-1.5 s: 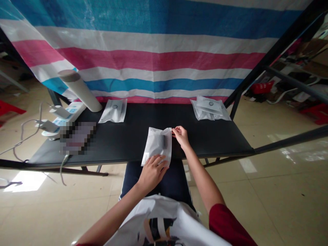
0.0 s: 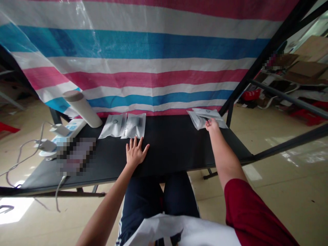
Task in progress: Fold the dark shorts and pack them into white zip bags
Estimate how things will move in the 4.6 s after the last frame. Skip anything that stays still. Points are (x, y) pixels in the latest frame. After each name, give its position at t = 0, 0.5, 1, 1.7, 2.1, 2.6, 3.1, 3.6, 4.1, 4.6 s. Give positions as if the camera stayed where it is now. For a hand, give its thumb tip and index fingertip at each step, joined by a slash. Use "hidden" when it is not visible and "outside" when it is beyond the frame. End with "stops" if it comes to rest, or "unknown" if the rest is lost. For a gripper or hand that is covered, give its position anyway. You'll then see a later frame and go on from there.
white zip bag: (207, 114) (182, 131) (163, 163) (161, 162) (160, 157) (161, 156) (163, 157) (164, 158) (164, 159) (167, 163)
dark shorts: hidden hidden hidden hidden hidden hidden hidden (187, 149) (178, 149) (164, 153)
left hand: (149, 146)/(142, 137) (147, 145)/(139, 136) (162, 138)/(161, 135) (165, 140)/(165, 141) (165, 137)/(165, 138) (160, 153)/(155, 141) (162, 156)/(160, 143) (168, 160)/(164, 147) (168, 157)/(164, 143) (154, 157)/(146, 145)
right hand: (212, 118)/(211, 117) (193, 128)/(192, 128) (170, 151)/(170, 154) (169, 148)/(170, 154) (173, 173)/(170, 178) (172, 156)/(168, 156) unknown

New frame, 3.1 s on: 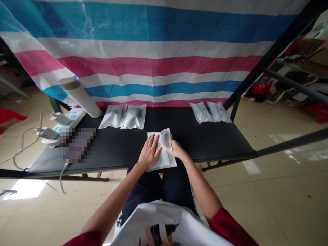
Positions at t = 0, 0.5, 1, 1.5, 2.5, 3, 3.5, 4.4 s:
white zip bag: (160, 150) (162, 150) (162, 151) (159, 164) stops
dark shorts: hidden (186, 142) (177, 142) (163, 145) (160, 144) (159, 141) (161, 139) (153, 147)
left hand: (161, 148)/(159, 136) (166, 152)/(163, 139) (167, 149)/(163, 135) (153, 149)/(144, 137) (137, 152)/(141, 142) (137, 150)/(144, 138) (137, 141)/(141, 140) (124, 152)/(123, 152)

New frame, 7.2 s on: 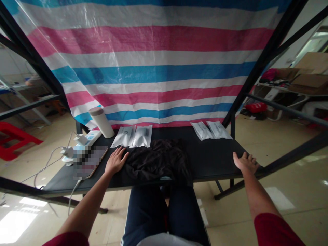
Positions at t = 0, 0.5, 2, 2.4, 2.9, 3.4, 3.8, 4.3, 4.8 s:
dark shorts: (160, 161) (160, 161) (171, 161) (167, 165) (167, 160) (168, 158) (167, 159) (170, 162) (169, 166)
left hand: (128, 154)/(125, 148) (127, 155)/(125, 148) (159, 180)/(161, 162) (150, 187)/(156, 173) (149, 174)/(150, 174) (150, 158)/(146, 155) (151, 162)/(151, 160) (150, 165)/(151, 164) (150, 174)/(152, 164)
right hand: (236, 153)/(246, 153) (236, 153)/(246, 153) (220, 154)/(228, 151) (190, 193)/(182, 168) (187, 171)/(186, 173) (182, 156)/(186, 151) (182, 157)/(181, 154) (185, 158)/(185, 157) (189, 160)/(184, 161)

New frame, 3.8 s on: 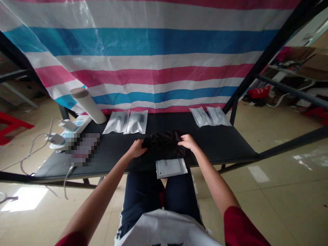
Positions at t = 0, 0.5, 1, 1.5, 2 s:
dark shorts: (163, 146) (166, 149) (164, 152) (163, 152) (161, 145)
left hand: (146, 149)/(147, 147) (145, 152)/(146, 151) (145, 161)/(147, 152) (144, 156)/(145, 156) (146, 147)/(142, 143)
right hand: (178, 144)/(178, 141) (182, 145)/(181, 144) (185, 147)/(180, 148) (180, 150)/(180, 145) (179, 147)/(179, 144)

